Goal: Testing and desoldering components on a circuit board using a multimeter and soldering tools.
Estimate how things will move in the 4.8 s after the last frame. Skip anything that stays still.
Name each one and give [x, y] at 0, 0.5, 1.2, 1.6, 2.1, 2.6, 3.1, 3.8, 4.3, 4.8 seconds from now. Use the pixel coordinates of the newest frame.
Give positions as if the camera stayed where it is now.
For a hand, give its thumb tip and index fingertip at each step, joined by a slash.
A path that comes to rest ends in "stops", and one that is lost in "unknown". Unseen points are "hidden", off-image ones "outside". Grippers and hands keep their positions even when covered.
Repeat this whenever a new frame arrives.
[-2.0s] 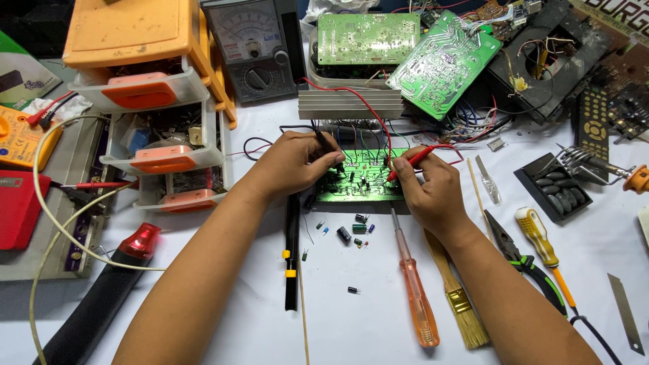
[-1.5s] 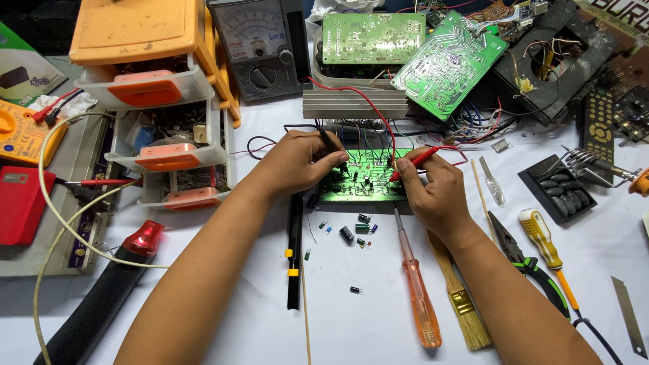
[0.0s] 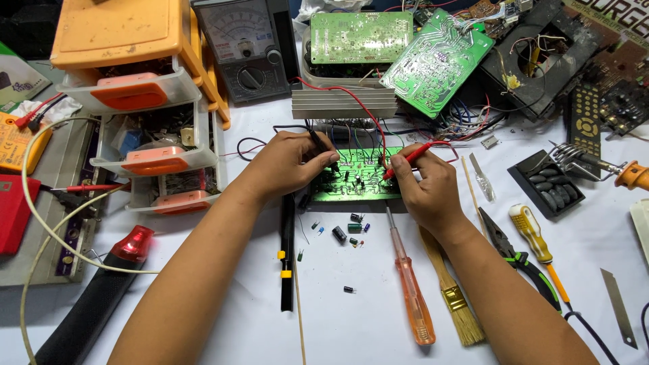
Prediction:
right hand: [397, 154]/[393, 159] [394, 156]/[392, 161] [395, 157]/[392, 162] [395, 157]/[392, 164] [394, 160]/[389, 165] [392, 160]/[389, 166] [393, 161]/[389, 165] [390, 164]/[388, 166] [387, 165]/[387, 170] [394, 165]/[390, 171]

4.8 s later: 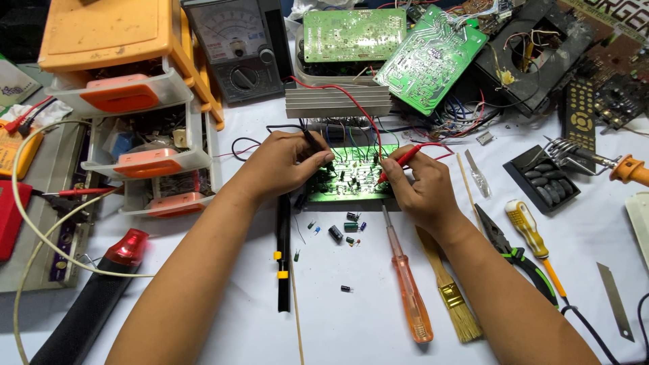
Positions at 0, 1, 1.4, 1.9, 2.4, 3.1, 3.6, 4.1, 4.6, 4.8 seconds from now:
right hand: [389, 163]/[386, 169] [385, 162]/[384, 168] [386, 162]/[382, 169] [383, 165]/[379, 172] [380, 167]/[379, 173] [379, 168]/[377, 170] [378, 168]/[377, 170] [376, 168]/[375, 171] [384, 165]/[380, 172] [383, 165]/[380, 172]

